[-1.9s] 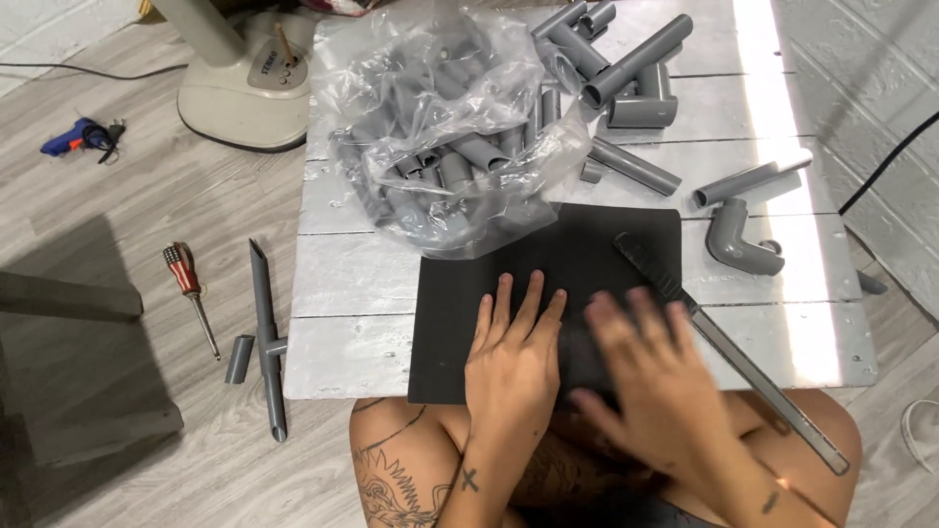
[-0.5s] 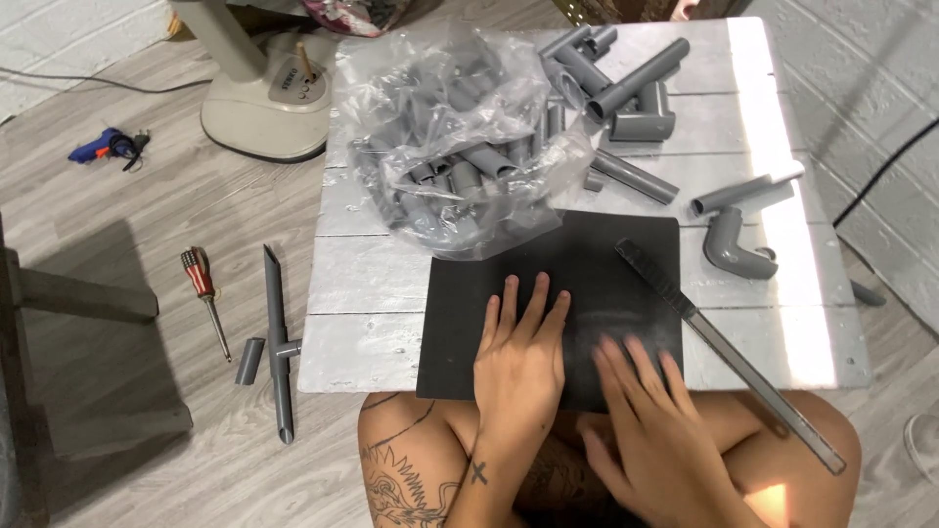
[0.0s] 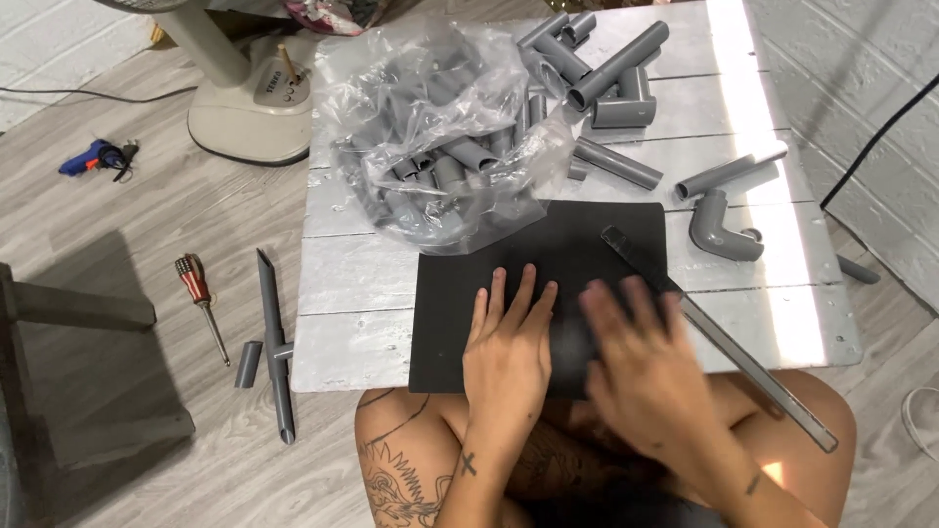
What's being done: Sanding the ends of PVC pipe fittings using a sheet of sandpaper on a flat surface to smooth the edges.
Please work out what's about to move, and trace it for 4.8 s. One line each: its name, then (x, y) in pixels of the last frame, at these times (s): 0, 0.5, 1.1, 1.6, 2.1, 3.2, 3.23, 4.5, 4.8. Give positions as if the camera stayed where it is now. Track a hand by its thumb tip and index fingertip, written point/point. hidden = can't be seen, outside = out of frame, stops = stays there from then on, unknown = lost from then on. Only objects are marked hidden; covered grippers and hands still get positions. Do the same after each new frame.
small gray PVC ring: hidden hidden hidden hidden (641, 380) (693, 489) (689, 488) (727, 519) (703, 514)
left hand: (544, 316)/(552, 286) (540, 316)/(552, 285) (539, 318)/(555, 286) (539, 318)/(553, 286) (641, 400)/(652, 372) (607, 457)/(628, 473) (615, 465)/(630, 481) outside/(784, 513) (770, 527)/(776, 513)
right hand: (595, 376)/(593, 306) (613, 414)/(620, 339) (589, 373)/(586, 309) (604, 322)/(591, 288) (639, 378)/(621, 347) (703, 516)/(715, 478) (693, 515)/(707, 478) (723, 492)/(675, 487) (711, 471)/(670, 454)

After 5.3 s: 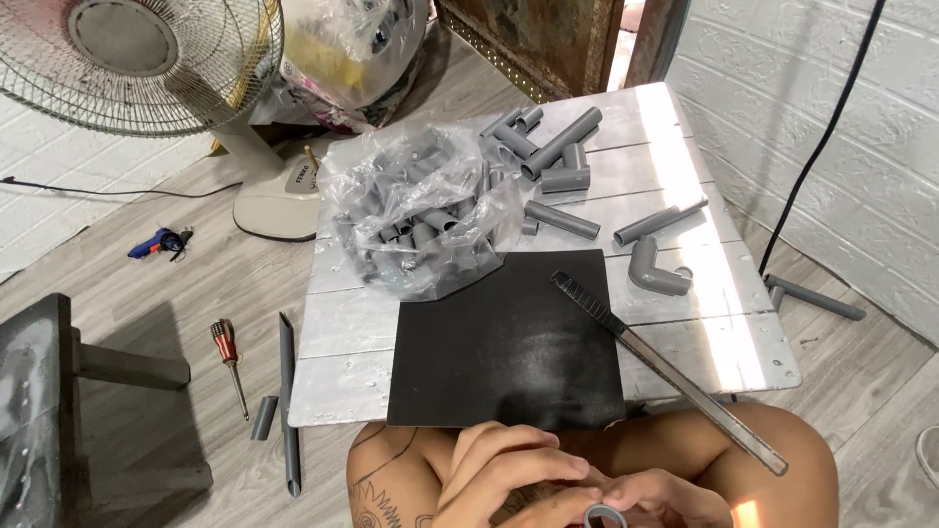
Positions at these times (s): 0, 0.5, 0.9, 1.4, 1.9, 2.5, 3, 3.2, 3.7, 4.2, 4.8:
small gray PVC ring: (605, 519) outside (597, 518) (586, 493) (579, 471) (580, 455) (577, 448) (575, 445) (564, 425) (567, 384) (569, 378)
left hand: (588, 487)/(608, 495) (591, 498)/(591, 492) (596, 499)/(591, 487) (586, 485)/(574, 480) (585, 458)/(565, 455) (574, 457)/(567, 449) (569, 451)/(564, 442) (564, 445)/(559, 437) (549, 424)/(548, 415) (535, 384)/(538, 377) (520, 365)/(522, 343)
right hand: (670, 519)/(614, 513) outside/(601, 512) (621, 508)/(594, 497) (611, 495)/(596, 484) (592, 461)/(582, 459) (587, 446)/(575, 441) (585, 436)/(572, 436) (589, 435)/(576, 435) (582, 430)/(569, 420) (574, 401)/(575, 393) (580, 424)/(565, 382)

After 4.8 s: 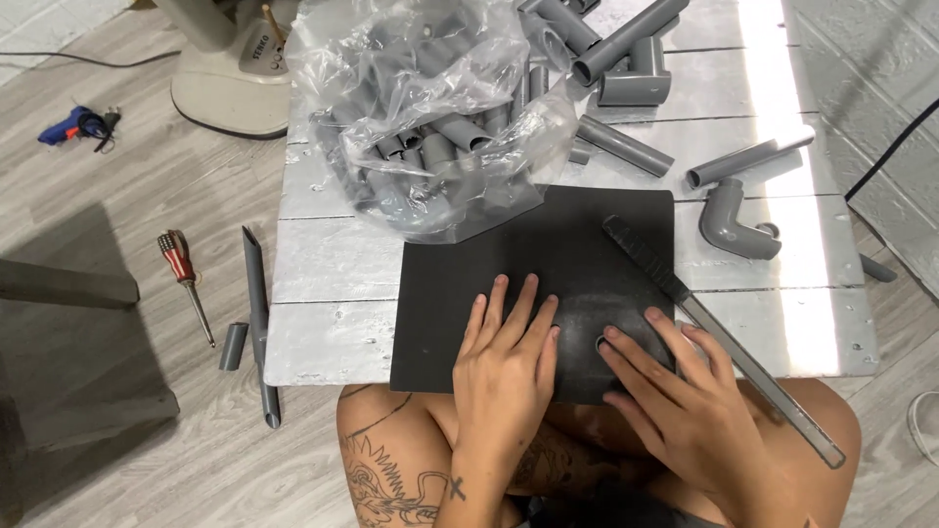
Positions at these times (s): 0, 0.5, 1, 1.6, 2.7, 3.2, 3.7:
left hand: (552, 328)/(554, 299) (552, 324)/(553, 297) (553, 323)/(554, 296) (555, 325)/(555, 296) (535, 329)/(556, 300) stops
right hand: (610, 395)/(602, 350) (591, 416)/(585, 351) (591, 418)/(583, 349) (581, 399)/(576, 330) (617, 452)/(620, 375) (632, 400)/(642, 334) (592, 372)/(596, 309)

